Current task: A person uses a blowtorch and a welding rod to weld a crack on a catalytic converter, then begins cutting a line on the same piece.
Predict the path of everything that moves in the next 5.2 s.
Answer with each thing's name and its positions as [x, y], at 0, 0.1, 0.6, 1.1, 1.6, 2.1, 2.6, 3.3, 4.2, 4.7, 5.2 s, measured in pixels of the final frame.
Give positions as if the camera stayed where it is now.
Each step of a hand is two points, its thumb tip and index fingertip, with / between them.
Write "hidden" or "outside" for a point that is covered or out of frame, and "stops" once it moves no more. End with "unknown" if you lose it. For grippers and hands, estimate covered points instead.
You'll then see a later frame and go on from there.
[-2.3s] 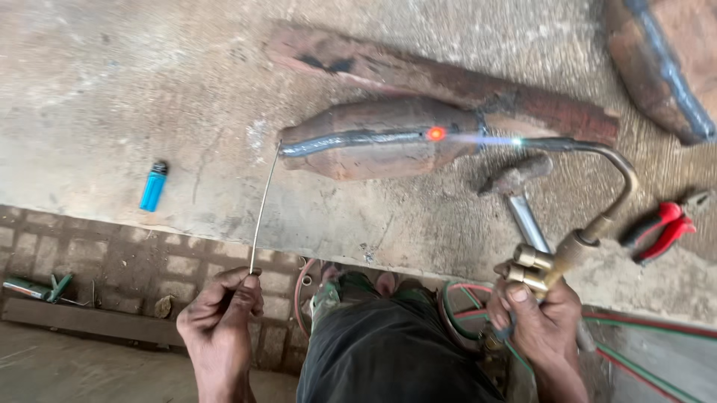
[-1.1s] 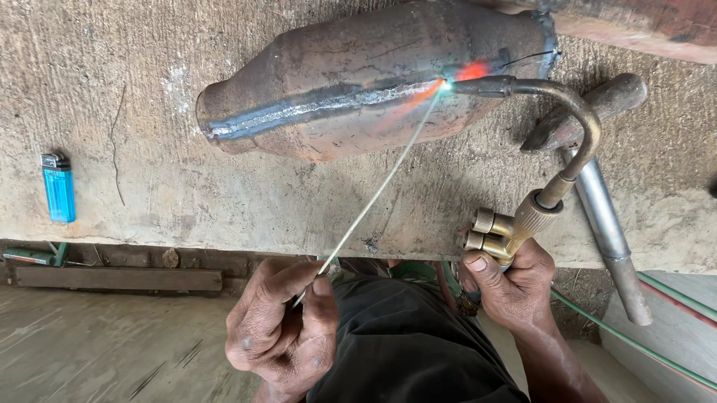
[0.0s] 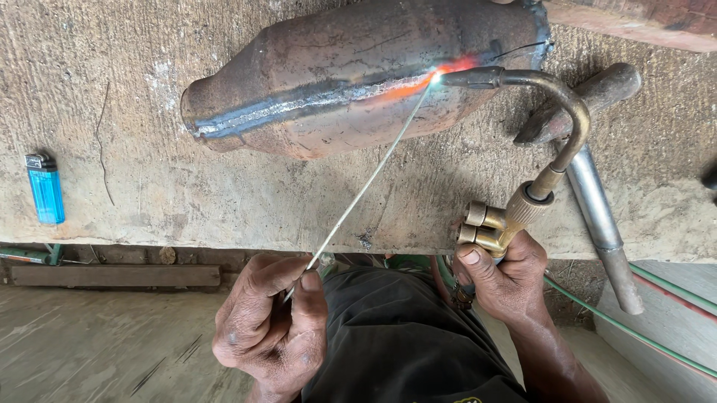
thin welding rod: [365, 188] [366, 188] [366, 187] [366, 188] [366, 188] [366, 188] [365, 191] [366, 185] [326, 185] stops
left hand: [310, 275]/[314, 274] [310, 276]/[314, 273] [309, 279]/[315, 275] [309, 277]/[316, 275] [312, 280]/[317, 275] [313, 279]/[319, 276] [313, 277]/[318, 275] [315, 277]/[316, 270] [286, 289]/[282, 283] [283, 292]/[279, 285] [285, 296]/[282, 288]

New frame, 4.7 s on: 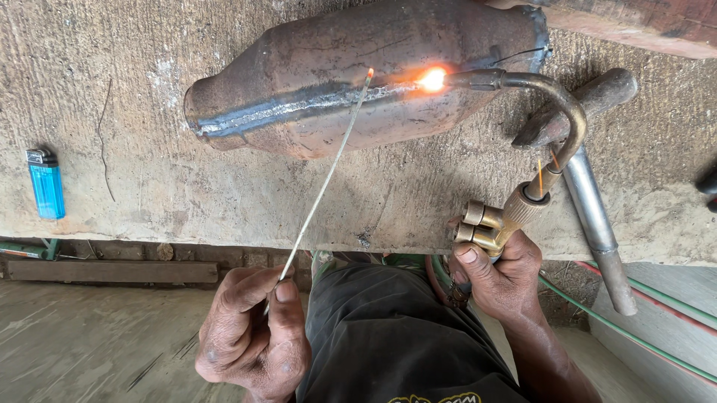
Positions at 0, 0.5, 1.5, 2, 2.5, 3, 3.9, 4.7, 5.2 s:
brass welding torch: [525, 205] [525, 207] [524, 200] [522, 203] [534, 198] [639, 228] [614, 182] [599, 191] [593, 193]
thin welding rod: [325, 185] [326, 188] [328, 193] [328, 192] [211, 207] [147, 185] [363, 238] [446, 200] [436, 192]
left hand: [284, 289]/[280, 282] [285, 294]/[283, 286] [288, 295]/[282, 289] [285, 298]/[281, 290] [224, 327]/[226, 314] [170, 287]/[174, 290] [358, 337]/[352, 327] [404, 294]/[404, 280] [396, 289]/[395, 275]
right hand: [463, 250]/[462, 224] [463, 252]/[464, 224] [463, 248]/[468, 216] [463, 248]/[465, 218] [470, 249]/[470, 219] [541, 271]/[524, 247] [551, 237]/[543, 218] [538, 235]/[531, 217] [533, 237]/[527, 219]

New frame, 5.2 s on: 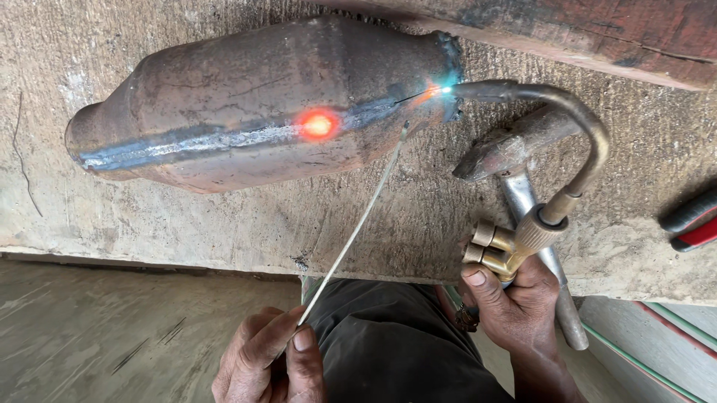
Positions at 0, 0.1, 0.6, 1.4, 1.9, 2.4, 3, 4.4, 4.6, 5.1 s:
brass welding torch: [539, 228] [543, 227] [529, 220] [522, 225] stops
thin welding rod: [358, 227] [360, 226] [372, 233] [367, 225] [373, 232] [372, 252] [376, 247] [371, 244] [370, 241] [367, 239]
left hand: [301, 335]/[304, 319] [301, 334]/[304, 320] [315, 332]/[318, 318] [310, 329]/[310, 316] [316, 329]/[317, 318] [330, 321]/[335, 315] [327, 324]/[332, 314] [308, 333]/[315, 325] [306, 334]/[311, 325] [304, 333]/[308, 322]
right hand: [472, 272]/[473, 248] [474, 273]/[473, 245] [468, 276]/[458, 253] [463, 275]/[460, 250] stops

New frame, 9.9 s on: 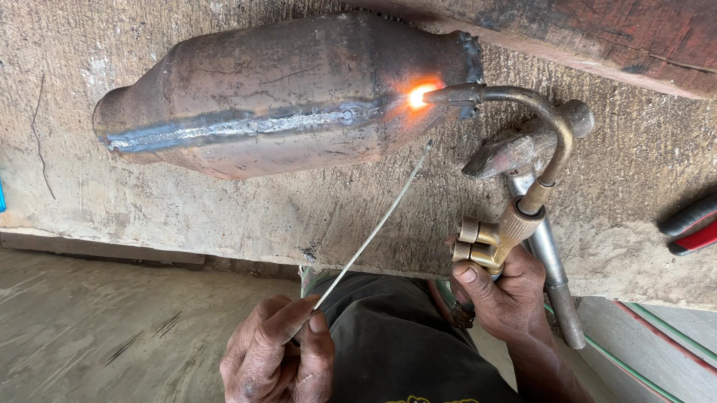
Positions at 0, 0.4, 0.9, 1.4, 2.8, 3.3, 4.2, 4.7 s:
brass welding torch: [519, 221] [525, 219] [519, 223] [520, 221] [573, 232] [549, 231] [545, 224] [546, 218]
right hand: [463, 274]/[468, 235] [464, 271]/[460, 240] [463, 274]/[463, 240] [462, 272]/[466, 238] [493, 272]/[495, 240] [477, 264]/[489, 235] [480, 266]/[482, 234] [482, 262]/[483, 234]

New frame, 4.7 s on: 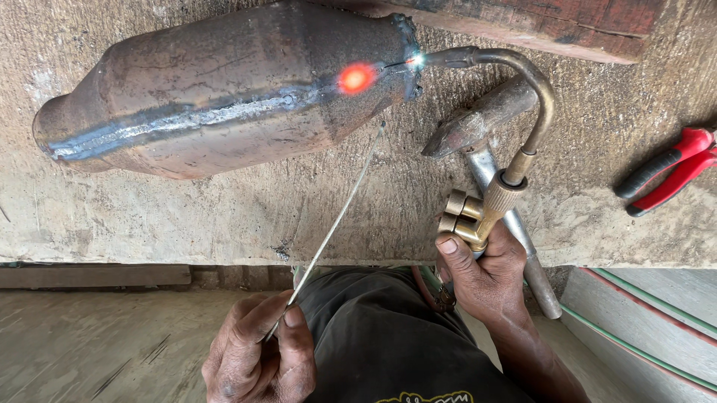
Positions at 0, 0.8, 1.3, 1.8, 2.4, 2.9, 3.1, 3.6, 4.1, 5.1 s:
thin welding rod: [339, 217] [293, 266] [278, 271] [301, 248] [327, 204] [335, 178] stops
left hand: [295, 316]/[295, 309] [266, 327]/[271, 326] [250, 326]/[254, 325] [253, 328]/[256, 323] [276, 289]/[280, 285] [282, 261]/[282, 256] stops

